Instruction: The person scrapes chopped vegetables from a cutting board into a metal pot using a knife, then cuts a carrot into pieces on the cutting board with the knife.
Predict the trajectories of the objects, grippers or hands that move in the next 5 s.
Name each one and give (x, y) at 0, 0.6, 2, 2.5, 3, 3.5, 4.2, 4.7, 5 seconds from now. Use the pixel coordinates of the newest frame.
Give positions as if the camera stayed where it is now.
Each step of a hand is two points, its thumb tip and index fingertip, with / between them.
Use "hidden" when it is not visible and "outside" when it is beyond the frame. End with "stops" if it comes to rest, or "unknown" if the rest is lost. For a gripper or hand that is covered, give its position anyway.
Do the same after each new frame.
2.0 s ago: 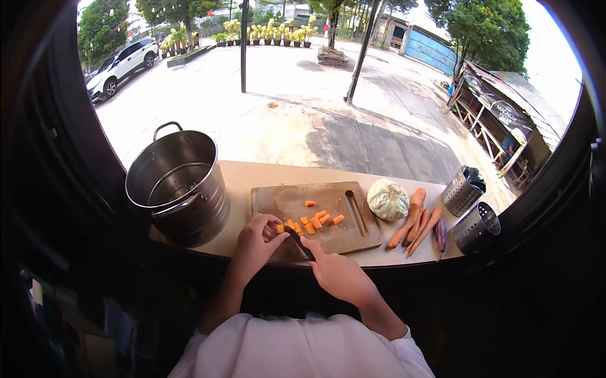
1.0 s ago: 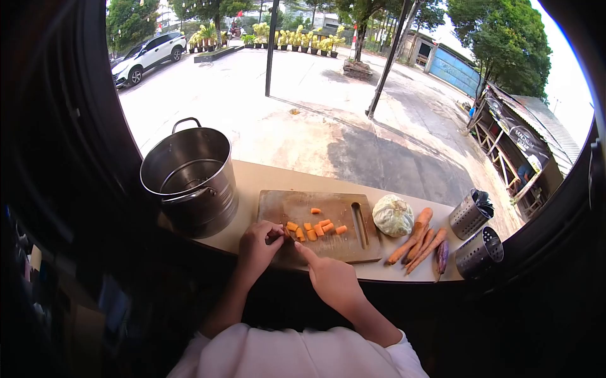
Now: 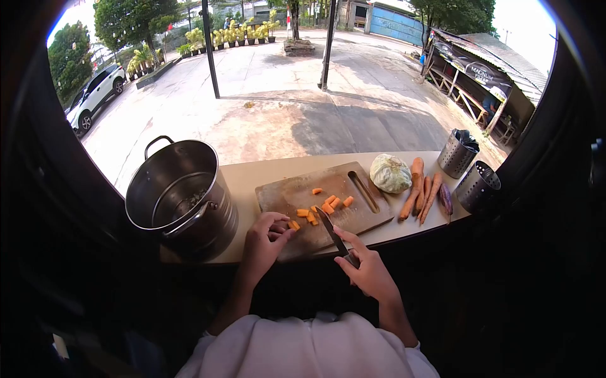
kitchen knife: (333, 235) (307, 234) (308, 235) (304, 236) (302, 235) stops
right hand: (340, 260)/(337, 231) (323, 263)/(316, 236) (320, 252)/(309, 224) (320, 262)/(309, 233) (319, 261)/(307, 233) (323, 255)/(304, 222) (322, 262)/(306, 233) (322, 263)/(307, 235) (318, 259)/(304, 232)

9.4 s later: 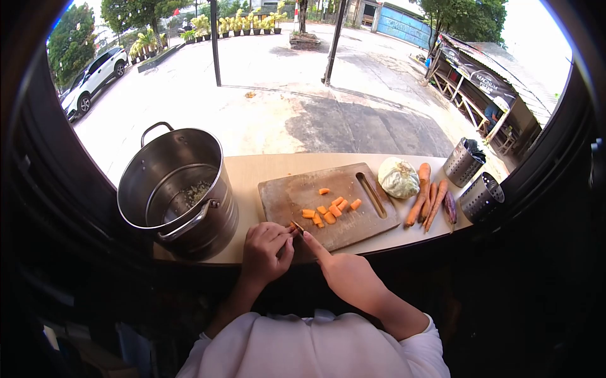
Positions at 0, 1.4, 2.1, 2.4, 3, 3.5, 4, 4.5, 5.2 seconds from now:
kitchen knife: (302, 232) (305, 240) (307, 242) (315, 242) (323, 243) (329, 243) (335, 224) (337, 218) (347, 214)
small carrot piece: (294, 227) (292, 228) (291, 229) (292, 229) (299, 226) (294, 227) (298, 226) (301, 222) (305, 222)
left hand: (290, 242)/(292, 236) (290, 241)/(293, 236) (289, 241)/(293, 235) (289, 237)/(292, 234) (300, 248)/(306, 232) (296, 241)/(300, 218) (298, 233)/(298, 222) (301, 227)/(297, 219) (310, 226)/(308, 219)
right hand: (335, 271)/(313, 231) (321, 265)/(312, 233) (325, 259)/(309, 226) (325, 264)/(317, 231) (341, 260)/(317, 245) (352, 268)/(338, 244) (350, 239)/(335, 220) (346, 236)/(339, 206) (350, 233)/(349, 202)

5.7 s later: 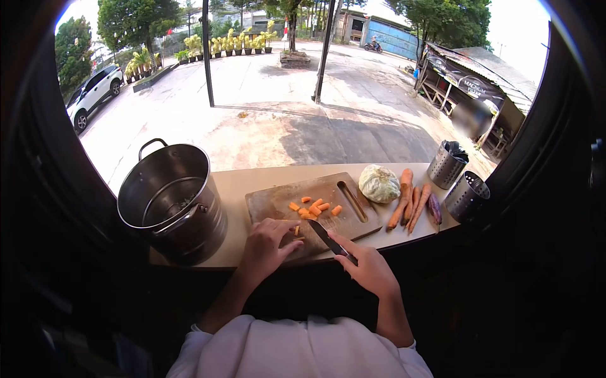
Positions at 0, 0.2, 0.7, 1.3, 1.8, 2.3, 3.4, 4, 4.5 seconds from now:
kitchen knife: (329, 241) (330, 243) (327, 244) (320, 245) (334, 245) (335, 245) (311, 238) (308, 240) (316, 242)
left hand: (299, 243)/(297, 225) (301, 239)/(301, 225) (301, 237)/(303, 228) (300, 233)/(297, 227) (272, 235)/(267, 230) (291, 232)/(286, 229) (295, 236)/(294, 231) stops
right hand: (341, 259)/(333, 230) (340, 261)/(334, 232) (337, 262)/(331, 236) (329, 269)/(327, 241) (341, 265)/(337, 233) (342, 264)/(338, 235) (324, 265)/(316, 237) (326, 268)/(314, 240) (327, 261)/(317, 233)

